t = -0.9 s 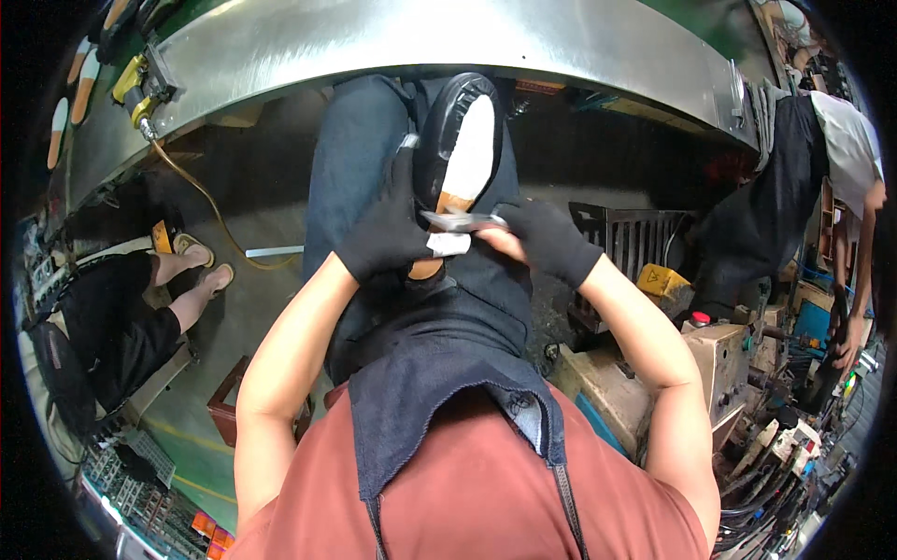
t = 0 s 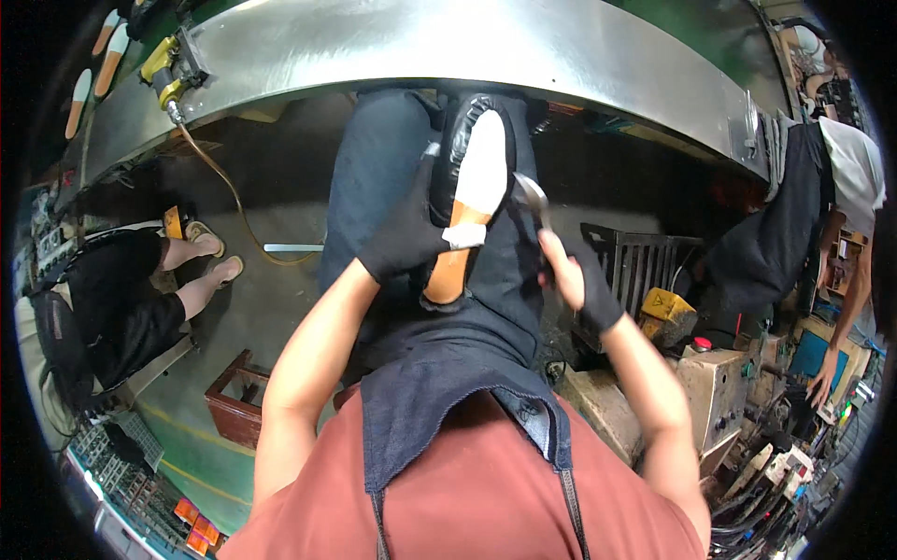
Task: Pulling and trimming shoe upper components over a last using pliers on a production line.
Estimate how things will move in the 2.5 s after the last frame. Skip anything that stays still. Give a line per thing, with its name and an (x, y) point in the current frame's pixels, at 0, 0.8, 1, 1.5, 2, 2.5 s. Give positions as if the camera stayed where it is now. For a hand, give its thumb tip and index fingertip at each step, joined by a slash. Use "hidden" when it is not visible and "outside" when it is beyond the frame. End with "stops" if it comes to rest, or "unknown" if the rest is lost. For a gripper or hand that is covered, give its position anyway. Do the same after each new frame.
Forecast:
black shoe on a last with white and tan insole: (468, 189) outside stops
metal lasting pliers: (540, 213) (532, 261) (541, 253) (544, 245) (523, 223) (491, 202)
left hand: (479, 243)/(448, 152) (452, 235)/(446, 204) (470, 266)/(467, 237) (485, 229)/(478, 211) (440, 171)/(473, 185) outside
right hand: (537, 231)/(529, 266) (540, 257)/(512, 299) (545, 255)/(522, 290) (546, 249)/(529, 269) (522, 220)/(513, 232) (494, 201)/(491, 233)

